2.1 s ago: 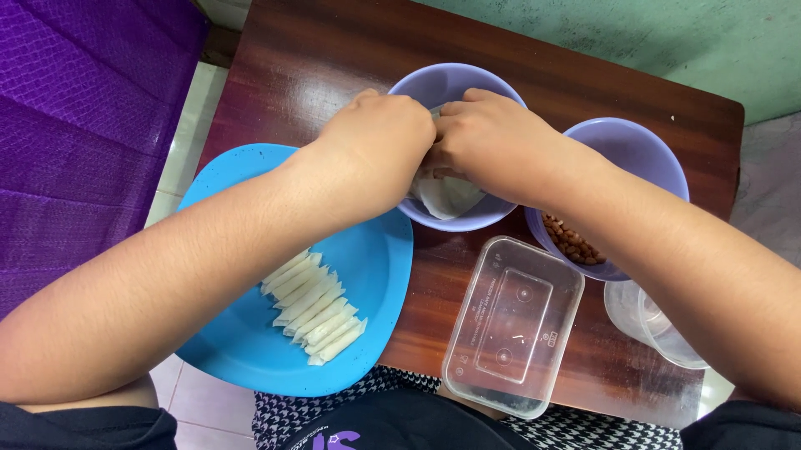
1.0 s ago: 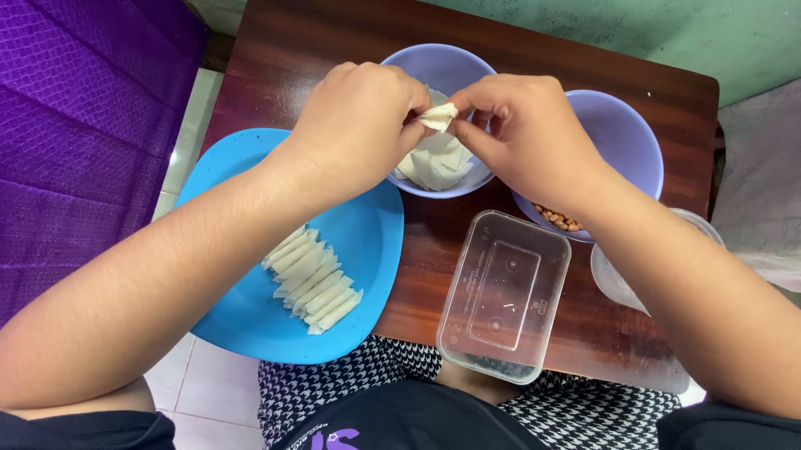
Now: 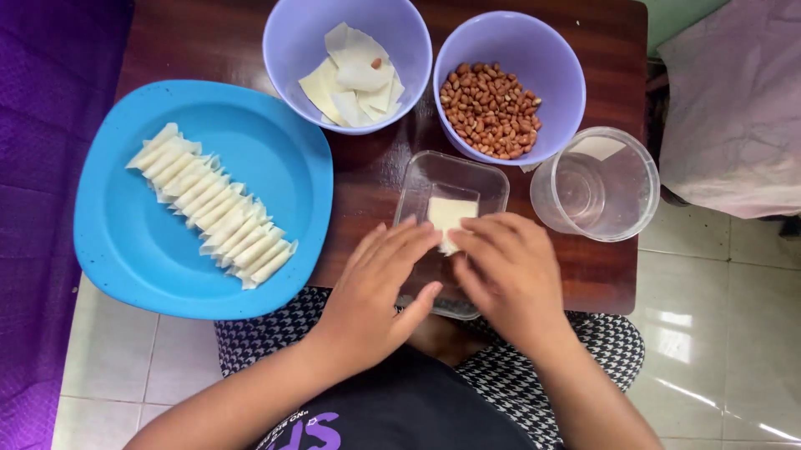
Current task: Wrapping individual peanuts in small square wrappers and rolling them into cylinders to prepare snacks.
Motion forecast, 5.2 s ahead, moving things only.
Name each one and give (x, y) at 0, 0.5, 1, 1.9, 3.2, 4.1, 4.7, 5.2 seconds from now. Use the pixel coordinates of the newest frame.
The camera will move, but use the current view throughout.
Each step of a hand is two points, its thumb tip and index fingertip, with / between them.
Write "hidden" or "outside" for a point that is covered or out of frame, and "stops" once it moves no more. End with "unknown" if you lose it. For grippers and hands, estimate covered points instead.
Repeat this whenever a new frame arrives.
white pastry wrapper: (451, 219) (434, 228) (440, 227) (457, 215) (449, 222) (448, 213) (449, 212) (448, 221)
left hand: (434, 290)/(435, 234) (442, 308)/(407, 222) (426, 270)/(423, 217) (456, 230)/(450, 213) (459, 241)/(445, 176) (458, 235)/(454, 180) (459, 235)/(459, 183) (450, 233)/(461, 186)
right hand: (460, 261)/(455, 231) (433, 277)/(430, 254) (469, 232)/(468, 225) (455, 234)/(460, 221) (450, 260)/(457, 228) (459, 240)/(463, 227) (465, 231)/(461, 227) (475, 231)/(471, 230)

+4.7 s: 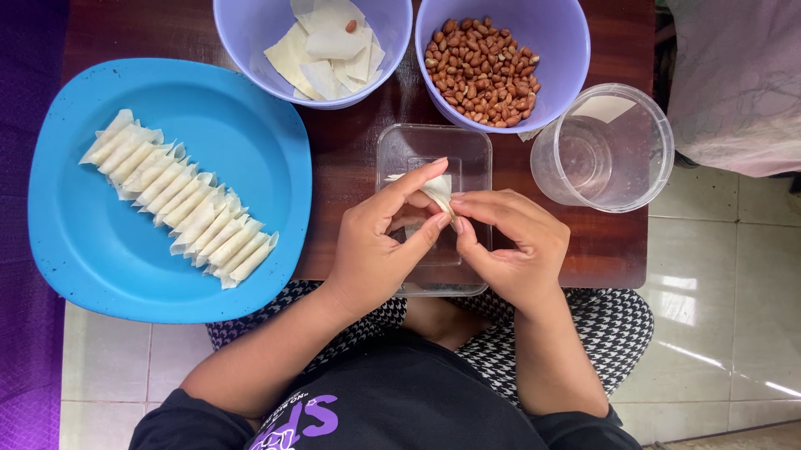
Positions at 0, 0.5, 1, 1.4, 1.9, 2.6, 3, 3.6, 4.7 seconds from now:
white pastry wrapper: (437, 193) (436, 203) (395, 199) (404, 193) (414, 194) (445, 207) (440, 207) (436, 200) (402, 190)
white pastry wrapper: hidden (454, 207) (495, 224) (468, 196) (432, 173) stops
white pastry wrapper: hidden hidden hidden hidden hidden hidden (456, 204) (503, 197) (435, 204)
left hand: (449, 217)/(445, 160) (439, 216)/(448, 163) (383, 191)/(406, 159) (397, 189)/(415, 170) (415, 202)/(425, 175) (439, 213)/(439, 180) (436, 211)/(441, 178) (397, 192)/(429, 181) (372, 194)/(391, 165)
right hand: (455, 212)/(450, 209) (467, 212)/(463, 211) (534, 219)/(523, 218) (506, 192)/(515, 180) (458, 223)/(456, 208) (445, 223)/(451, 203) (453, 214)/(458, 205) (547, 194)/(549, 188) (410, 237)/(419, 181)

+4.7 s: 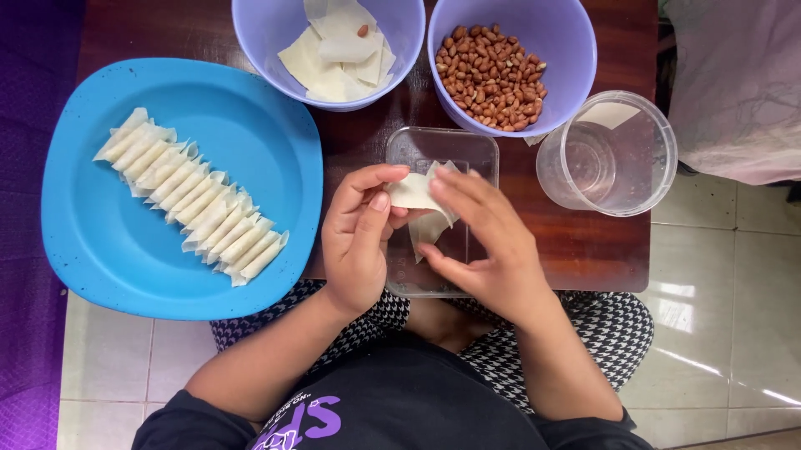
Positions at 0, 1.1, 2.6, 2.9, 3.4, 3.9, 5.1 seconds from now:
white pastry wrapper: (412, 191) (446, 176) (444, 173) (446, 171) (449, 171) (456, 196) (458, 195)
left hand: (382, 195)/(402, 167) (470, 234)/(456, 208) (467, 230)/(462, 212) (462, 223)/(458, 213) (454, 219)/(451, 219) (445, 214)/(443, 218) (423, 208)/(440, 152)
right hand: (418, 238)/(430, 183) (451, 228)/(459, 190) (475, 223)/(453, 190) (468, 221)/(451, 186) (458, 219)/(450, 194) (460, 217)/(462, 213) (464, 217)/(462, 213)

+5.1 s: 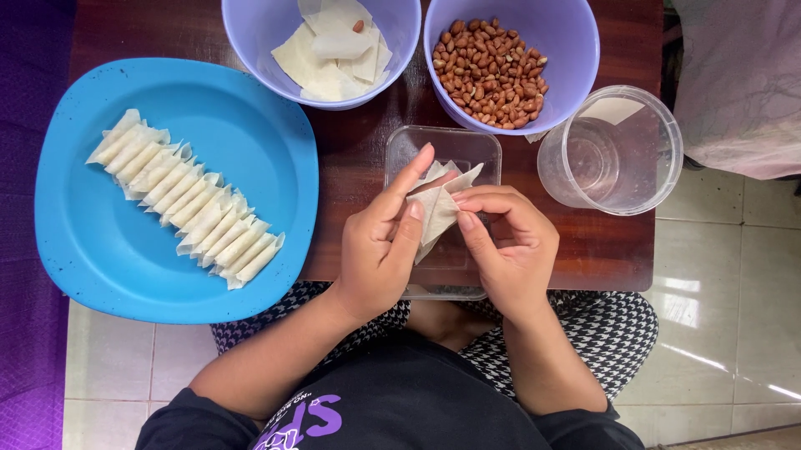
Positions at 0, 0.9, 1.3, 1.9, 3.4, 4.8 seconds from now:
white pastry wrapper: (453, 190) (520, 227) (552, 233) (535, 215) (434, 222) (382, 187)
white pastry wrapper: (421, 223) (421, 223) (421, 223) (421, 223) (422, 213) (305, 21)
white pastry wrapper: (436, 171) (436, 171) (436, 171) (436, 171) (421, 213) (305, 21)
white pastry wrapper: (451, 171) (451, 171) (451, 171) (451, 171) (421, 213) (305, 21)
white pastry wrapper: (429, 219) (438, 226) (397, 220) (469, 227) (423, 214) (305, 21)
left hand: (417, 202)/(434, 146) (405, 226)/(419, 169) (373, 220)/(382, 166) (415, 222)/(410, 157) (414, 233)/(437, 167) (360, 193)/(361, 187)
right hand: (460, 211)/(458, 207) (572, 221)/(558, 218) (608, 227)/(594, 220) (564, 235)/(577, 224) (449, 230)/(434, 200) (410, 201)/(391, 145)

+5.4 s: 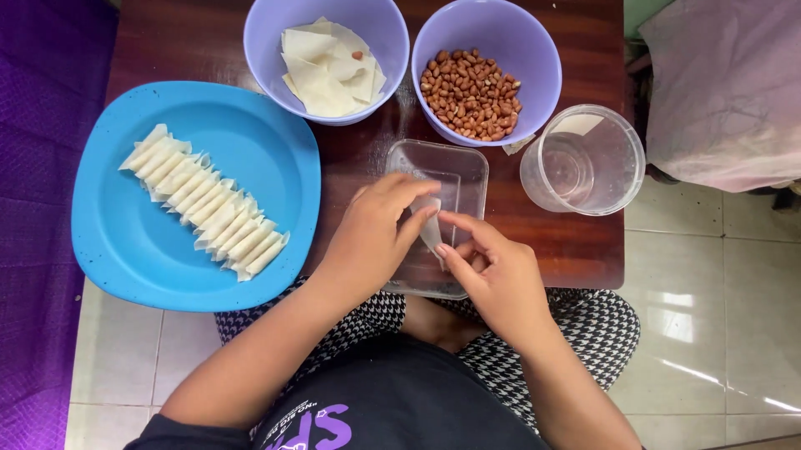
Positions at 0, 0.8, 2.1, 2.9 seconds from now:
left hand: (433, 210)/(443, 189) (416, 224)/(417, 187) (460, 106)/(447, 110) (449, 90)/(448, 78)
right hand: (445, 253)/(442, 220) (427, 238)/(425, 205) (479, 152)/(471, 92) (551, 121)/(532, 79)

